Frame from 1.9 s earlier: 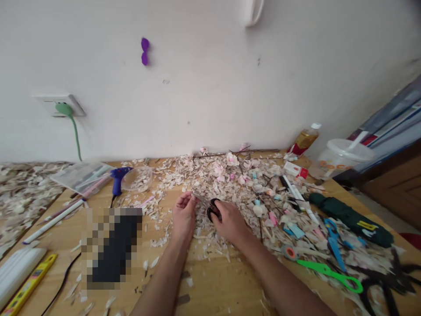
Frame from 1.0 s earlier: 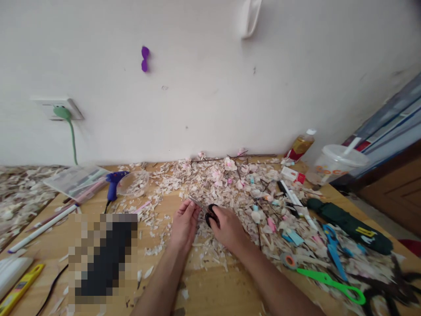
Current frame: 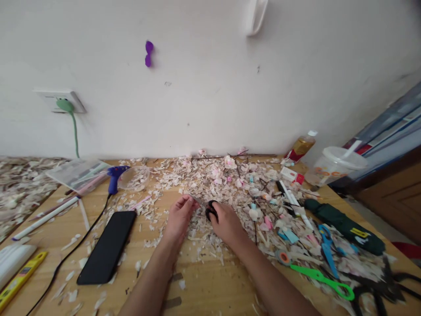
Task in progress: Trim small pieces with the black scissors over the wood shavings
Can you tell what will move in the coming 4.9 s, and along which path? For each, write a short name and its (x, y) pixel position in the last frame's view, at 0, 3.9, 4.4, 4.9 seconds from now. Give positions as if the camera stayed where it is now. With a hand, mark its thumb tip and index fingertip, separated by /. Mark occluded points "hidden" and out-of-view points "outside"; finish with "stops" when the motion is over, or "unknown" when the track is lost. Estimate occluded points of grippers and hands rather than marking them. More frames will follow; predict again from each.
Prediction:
left hand: (193, 199)/(194, 199) (224, 216)/(221, 206) (183, 177)/(181, 173) (226, 206)/(225, 200)

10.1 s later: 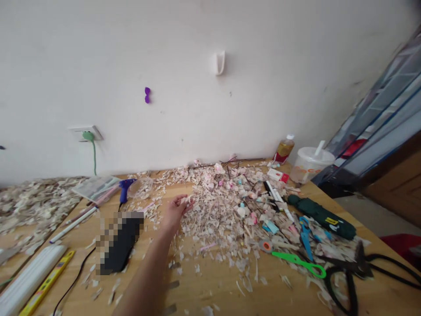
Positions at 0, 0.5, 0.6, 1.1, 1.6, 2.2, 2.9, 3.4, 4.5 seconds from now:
small black-handled scissors: hidden hidden hidden (205, 236) (199, 218) (201, 219) (202, 223) (202, 220) (203, 220)
thin pale shaving piece: (185, 200) (182, 204) (176, 205) (183, 210) (186, 208) (186, 210) stops
left hand: (190, 199)/(187, 195) (188, 207)/(191, 205) (188, 208)/(190, 205) (181, 209)/(182, 209) (186, 210)/(189, 209) (188, 210)/(189, 209) (185, 209)/(186, 208) (188, 211)/(189, 212) (190, 211)/(190, 212)

